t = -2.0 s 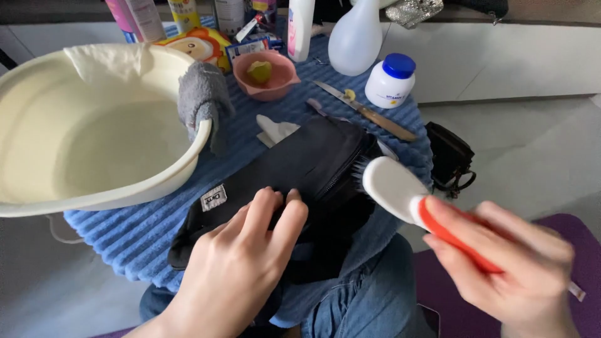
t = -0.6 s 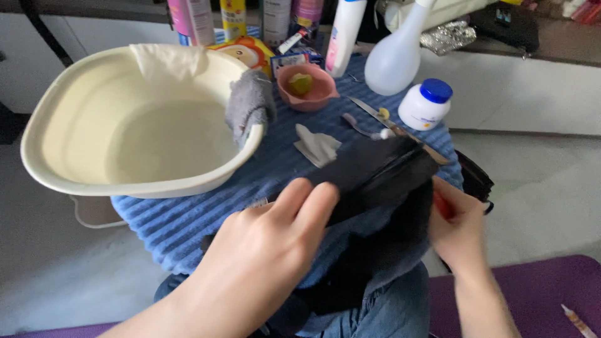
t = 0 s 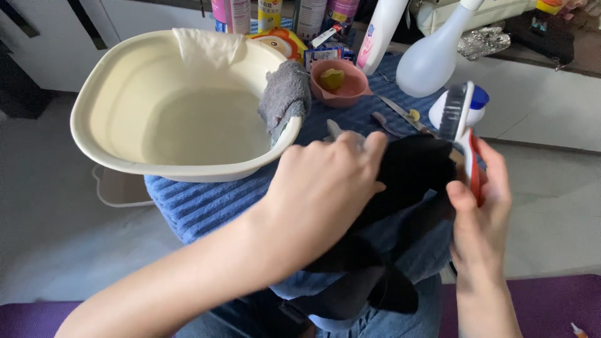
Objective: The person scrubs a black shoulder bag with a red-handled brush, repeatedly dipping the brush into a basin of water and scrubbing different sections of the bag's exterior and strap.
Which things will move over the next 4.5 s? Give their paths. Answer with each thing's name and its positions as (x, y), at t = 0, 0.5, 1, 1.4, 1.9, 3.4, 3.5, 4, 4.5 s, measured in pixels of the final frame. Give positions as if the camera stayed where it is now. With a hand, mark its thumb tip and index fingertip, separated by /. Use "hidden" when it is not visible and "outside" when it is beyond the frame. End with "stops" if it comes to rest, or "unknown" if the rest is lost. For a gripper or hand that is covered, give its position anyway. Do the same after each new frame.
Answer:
black shoulder bag: (394, 183) (361, 171) (356, 189) (371, 192) (376, 201) (375, 200) (375, 200) (382, 206) (384, 199)
red-handled white scrub brush: (465, 143) (459, 113) (502, 92) (480, 101) (273, 113) (263, 117) (260, 110) (270, 122) (318, 62)
left hand: (380, 193)/(362, 156) (371, 289)/(396, 226) (258, 236)/(236, 272) (312, 233)/(288, 249) (319, 255)/(339, 249) (320, 251)/(343, 248) (322, 250)/(342, 248) (332, 233)/(328, 211) (320, 218)/(319, 183)
right hand: (452, 181)/(470, 136) (446, 155)/(457, 108) (504, 143)/(498, 104) (475, 139)/(479, 94) (294, 129)/(276, 107) (271, 121)/(255, 113) (276, 114)/(253, 103) (282, 126)/(264, 112) (342, 68)/(313, 57)

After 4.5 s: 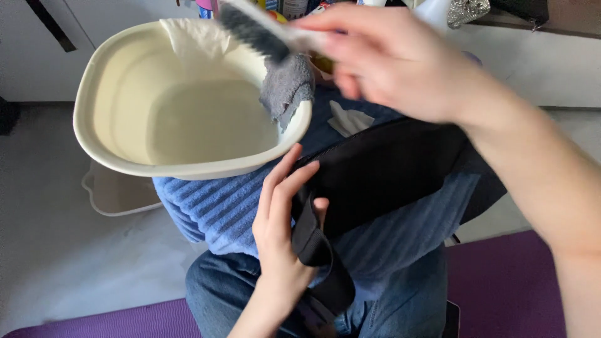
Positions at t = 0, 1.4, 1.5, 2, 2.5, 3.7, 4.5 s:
black shoulder bag: (380, 174) (362, 160) (369, 159) (372, 156) (373, 160) (390, 147) (388, 160)
red-handled white scrub brush: (299, 39) (399, 179) (428, 150) (433, 143) (435, 139) (385, 188) (378, 217)
left hand: (319, 201)/(314, 166) (353, 218)/(326, 201) (352, 216)/(326, 201) (354, 218)/(327, 201) (354, 222)/(329, 204) (355, 232)/(330, 200) (355, 237)/(333, 200)
right hand: (324, 43)/(292, 35) (407, 200)/(411, 178) (430, 174)/(437, 148) (430, 166)/(438, 138) (431, 165)/(443, 136) (392, 218)/(396, 188) (382, 245)/(385, 220)

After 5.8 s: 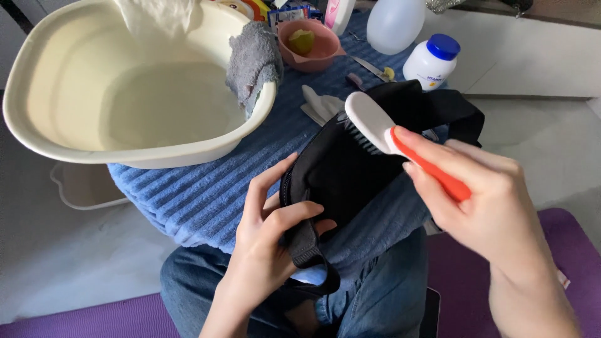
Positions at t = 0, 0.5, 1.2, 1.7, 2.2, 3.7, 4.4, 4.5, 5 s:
black shoulder bag: (349, 160) (364, 141) (351, 174) (362, 149) (363, 151) (363, 148) (358, 151) stops
red-handled white scrub brush: (398, 141) (368, 183) (376, 159) (361, 193) (361, 221) (362, 181) (372, 209) (387, 198) (389, 203)
left hand: (326, 227)/(318, 207) (326, 228)/(318, 208) (329, 228)/(315, 204) (330, 227)/(308, 200) (329, 228)/(306, 208) (329, 226)/(299, 193) stops
right hand: (414, 167)/(401, 131) (387, 215)/(370, 173) (391, 188)/(381, 151) (380, 220)/(366, 191) (378, 238)/(364, 215) (375, 195)/(366, 173) (393, 220)/(375, 202) (410, 213)/(392, 188) (408, 221)/(393, 192)

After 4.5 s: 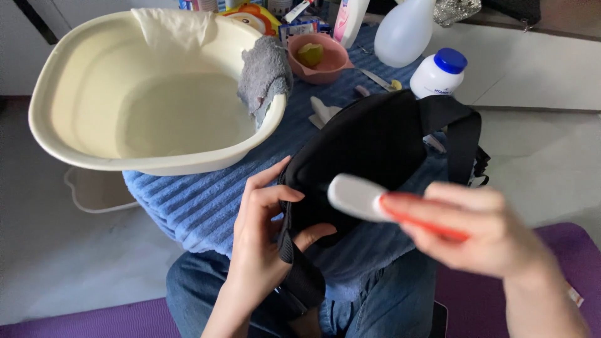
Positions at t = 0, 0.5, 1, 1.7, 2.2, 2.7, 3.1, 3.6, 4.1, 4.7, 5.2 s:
red-handled white scrub brush: (387, 207) (389, 212) (373, 240) (351, 234) (362, 240) (366, 235) (361, 237) (369, 226) (361, 233) (420, 179) (421, 176)
left hand: (329, 231)/(298, 199) (328, 232)/(299, 197) (305, 215)/(299, 197) (289, 206)/(293, 194) (291, 202)/(289, 192) (302, 202)/(289, 185) (299, 198)/(283, 180) (310, 201)/(282, 178) stops
right hand: (410, 223)/(391, 197) (408, 231)/(392, 201) (394, 259)/(376, 235) (359, 251)/(355, 226) (370, 263)/(370, 236) (377, 257)/(373, 229) (374, 260)/(370, 232) (372, 251)/(377, 222) (371, 255)/(370, 230) (420, 204)/(425, 176) (420, 198)/(425, 171)

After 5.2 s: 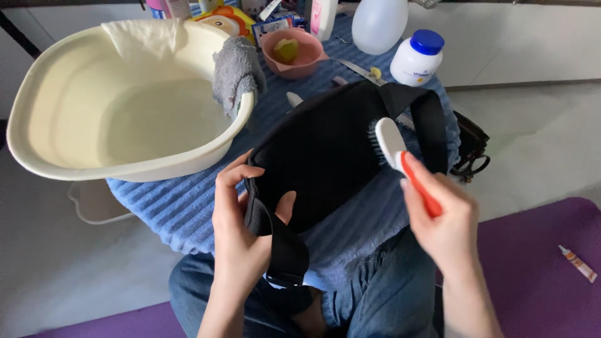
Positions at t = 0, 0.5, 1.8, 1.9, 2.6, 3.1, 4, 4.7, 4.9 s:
red-handled white scrub brush: (404, 162) (401, 160) (403, 151) (389, 161) (383, 167) (379, 168) (348, 199) (387, 165) (394, 159)
left hand: (290, 198)/(259, 175) (289, 200)/(259, 178) (289, 203)/(261, 181) (290, 204)/(262, 181) (290, 205)/(263, 182) (291, 207)/(264, 184) stops
right hand: (405, 185)/(407, 157) (402, 182)/(404, 154) (410, 173)/(405, 147) (391, 182)/(388, 157) (390, 187)/(387, 160) (388, 191)/(382, 162) (359, 223)/(351, 193) (394, 186)/(390, 159) (396, 185)/(397, 155)

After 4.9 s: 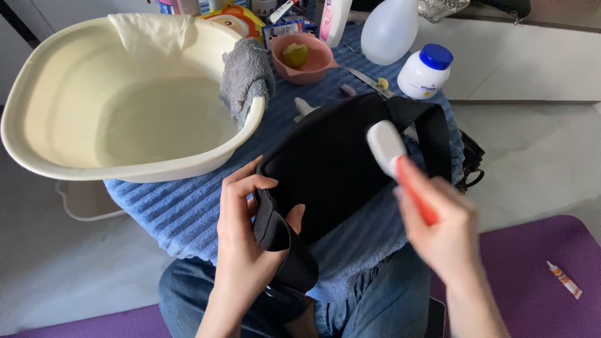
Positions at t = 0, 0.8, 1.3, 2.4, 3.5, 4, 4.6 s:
black shoulder bag: (329, 164) (329, 164) (332, 166) (320, 175) (328, 179) (335, 171) (338, 173)
red-handled white scrub brush: (400, 167) (374, 190) (399, 185) (383, 166) (162, 108) (182, 80) (169, 67)
right hand: (401, 192)/(404, 163) (381, 214)/(379, 185) (397, 208)/(401, 181) (402, 188)/(397, 147) (173, 116)/(166, 94) (198, 85)/(187, 73) (191, 72)/(175, 59)

